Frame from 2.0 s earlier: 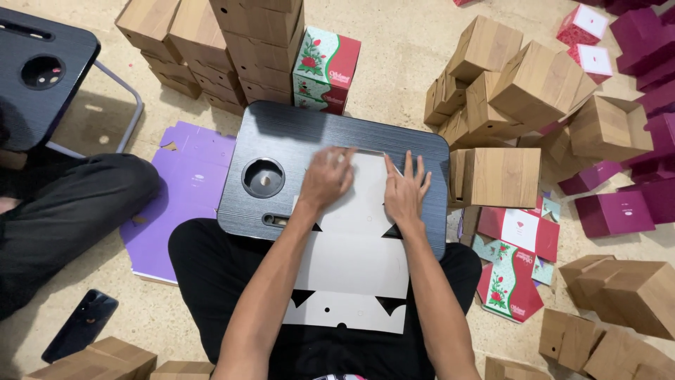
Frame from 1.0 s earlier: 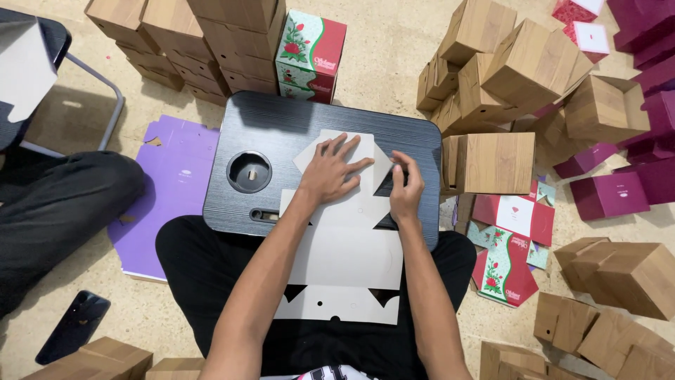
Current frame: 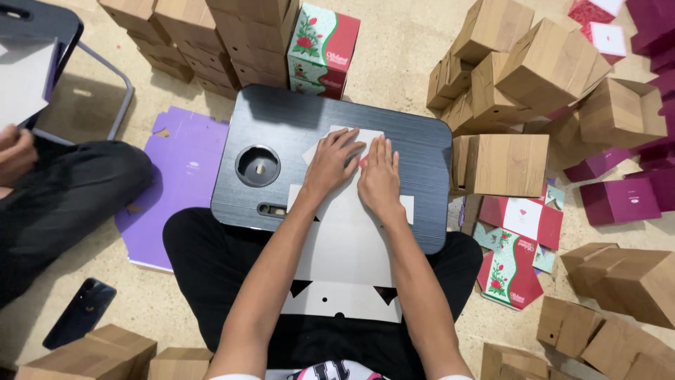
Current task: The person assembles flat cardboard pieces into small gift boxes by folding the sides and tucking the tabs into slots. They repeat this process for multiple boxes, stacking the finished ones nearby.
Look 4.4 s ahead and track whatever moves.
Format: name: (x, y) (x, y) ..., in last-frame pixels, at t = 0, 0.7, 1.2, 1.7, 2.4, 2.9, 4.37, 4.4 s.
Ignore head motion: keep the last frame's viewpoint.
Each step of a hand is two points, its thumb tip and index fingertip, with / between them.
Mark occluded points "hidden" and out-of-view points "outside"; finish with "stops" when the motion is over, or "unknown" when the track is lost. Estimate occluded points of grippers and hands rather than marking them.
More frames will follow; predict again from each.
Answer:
white die-cut gift box blank with red and green floral print: (347, 222) (349, 218) (354, 223) (354, 222) (356, 222) (355, 214) (362, 211) (362, 211)
left hand: (359, 158)/(365, 145) (325, 149)/(310, 135) (315, 138)/(324, 142) (335, 151)/(334, 145) (344, 193)/(337, 174) (332, 160)/(324, 157) (339, 183)/(349, 167) (344, 184)/(350, 166)
right hand: (366, 163)/(374, 141) (346, 175)/(369, 148) (366, 164)/(371, 145) (368, 164)/(371, 142) (369, 163)/(372, 144) (392, 159)/(398, 145) (406, 191)/(388, 179) (399, 190)/(385, 176)

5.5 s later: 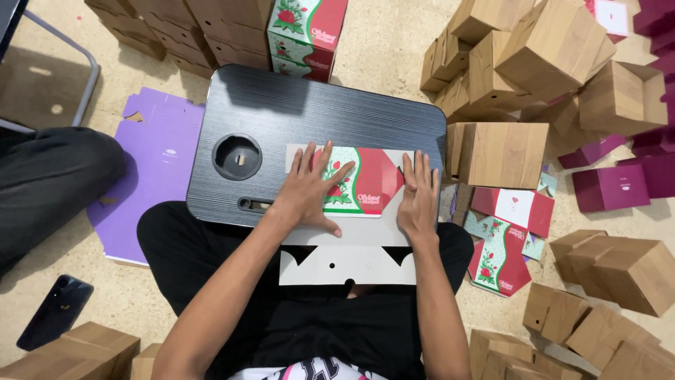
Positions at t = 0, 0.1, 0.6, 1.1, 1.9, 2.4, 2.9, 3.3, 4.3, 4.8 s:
white die-cut gift box blank with red and green floral print: (350, 207) (350, 207) (351, 205) (352, 183) stops
left hand: (342, 240)/(353, 162) (342, 236)/(358, 161) (349, 187)/(359, 141) (355, 165)/(360, 138) (372, 193)/(381, 171) (366, 175)/(368, 156) (362, 178)/(367, 163) (366, 178)/(370, 155) (314, 153)/(306, 133) (288, 139)/(282, 128)
right hand: (412, 184)/(404, 151) (417, 186)/(410, 152) (428, 182)/(409, 154) (420, 174)/(409, 158) (432, 185)/(424, 153) (397, 192)/(377, 166) (386, 164)/(383, 142) (366, 172)/(389, 141) (337, 192)/(333, 163) (332, 185)/(324, 162)

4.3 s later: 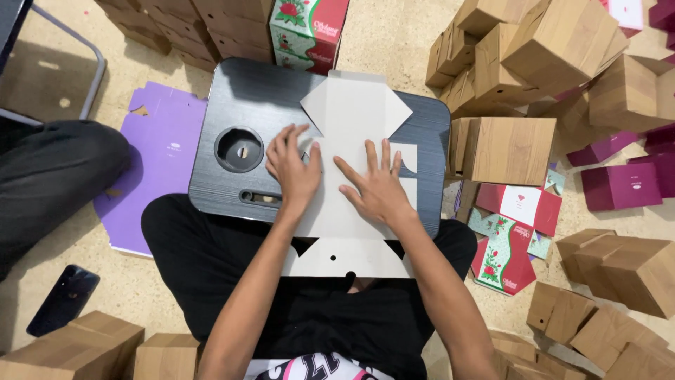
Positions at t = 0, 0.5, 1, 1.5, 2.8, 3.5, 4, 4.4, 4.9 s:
white die-cut gift box blank with red and green floral print: (351, 176) (351, 174) (352, 175) (353, 176) (355, 181) (363, 165) stops
left hand: (315, 146)/(308, 126) (289, 133)/(284, 121) (327, 147)/(332, 138) (331, 164)/(329, 162) (380, 220)/(383, 186) (392, 206)/(389, 170) (391, 198)/(387, 169) (379, 178)/(380, 142) (374, 188)/(385, 160)
right hand: (338, 187)/(335, 158) (333, 179)/(325, 156) (329, 184)/(346, 140) (334, 191)/(363, 127) (400, 176)/(396, 156) (410, 237)/(427, 219) (413, 233)/(434, 206) (359, 242)/(375, 210) (368, 204)/(380, 178)

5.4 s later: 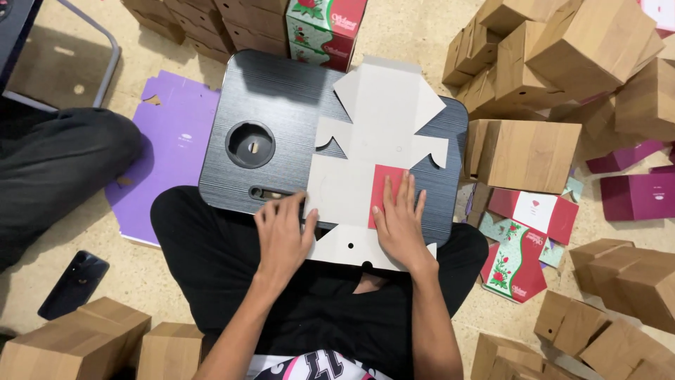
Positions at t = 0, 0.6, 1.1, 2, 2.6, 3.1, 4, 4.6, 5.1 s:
white die-cut gift box blank with red and green floral print: (379, 165) (379, 164) (378, 166) (380, 163) (378, 163) (385, 144) (385, 143) (384, 141) (367, 149)
left hand: (316, 213)/(305, 195) (354, 197)/(361, 182) (360, 207)/(359, 186) (333, 218)/(341, 213) (348, 258)/(360, 238) (362, 196)/(360, 171) (361, 191)/(363, 165) (330, 186)/(336, 157) (358, 241)/(371, 213)
right hand: (374, 208)/(385, 177) (378, 210)/(377, 183) (386, 205)/(396, 173) (417, 214)/(435, 178) (392, 264)/(379, 236) (401, 202)/(403, 174) (381, 205)/(387, 177) (415, 206)/(442, 188) (397, 240)/(402, 242)

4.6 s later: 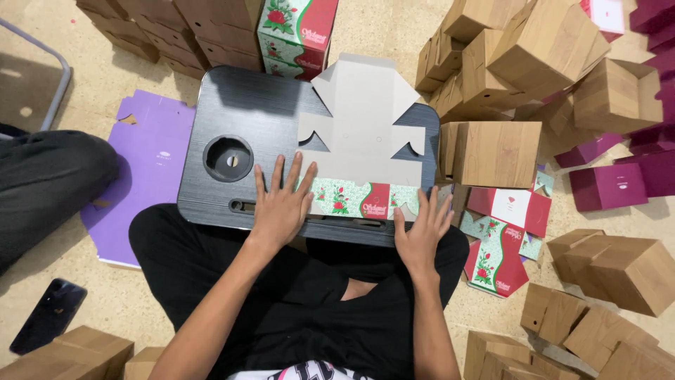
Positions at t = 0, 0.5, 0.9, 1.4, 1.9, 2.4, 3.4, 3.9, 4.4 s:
white die-cut gift box blank with red and green floral print: (362, 148) (345, 157) (326, 184) (328, 186) (354, 174) stops
left hand: (312, 195)/(316, 166) (342, 247)/(352, 219) (271, 255)/(288, 258) (254, 239)/(259, 233) (268, 203)/(279, 195) (279, 187)/(253, 147) (277, 177)/(274, 151) (270, 187)/(261, 160) (272, 187)/(257, 158)
right hand: (396, 209)/(420, 190) (381, 243)/(384, 245) (373, 250)/(364, 226) (353, 251)/(350, 237) (351, 248)/(355, 230) (362, 239)/(361, 238) (280, 220)/(285, 192) (285, 214)/(285, 196) (280, 220)/(287, 182)

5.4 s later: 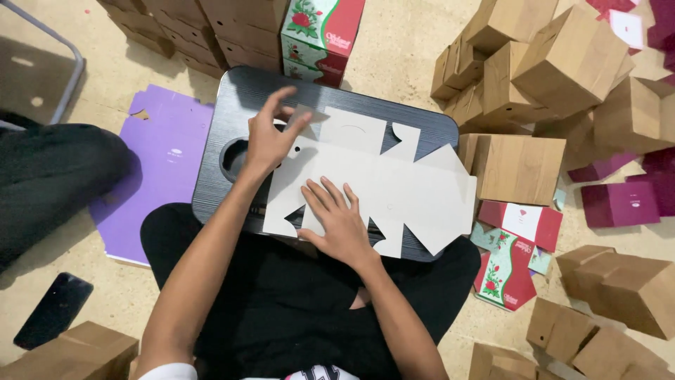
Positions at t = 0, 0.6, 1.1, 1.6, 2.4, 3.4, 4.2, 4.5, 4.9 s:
white die-cut gift box blank with red and green floral print: (376, 183) (373, 183) (374, 183) (375, 184) (375, 183) (370, 180) (383, 166) stops
left hand: (312, 116)/(293, 90) (303, 155)/(304, 145) (289, 145)/(281, 116) (310, 176)/(311, 154) (324, 199)/(323, 204) (330, 197)/(328, 185) (350, 187)/(344, 186) (350, 190)/(340, 193) (352, 196)/(342, 190)
right hand: (293, 234)/(301, 188) (289, 240)/(294, 196) (292, 233)/(312, 181) (317, 218)/(320, 184) (412, 250)/(390, 234) (383, 229)/(374, 217) (378, 197)/(372, 178) (374, 201)/(359, 179) (368, 201)/(353, 180)

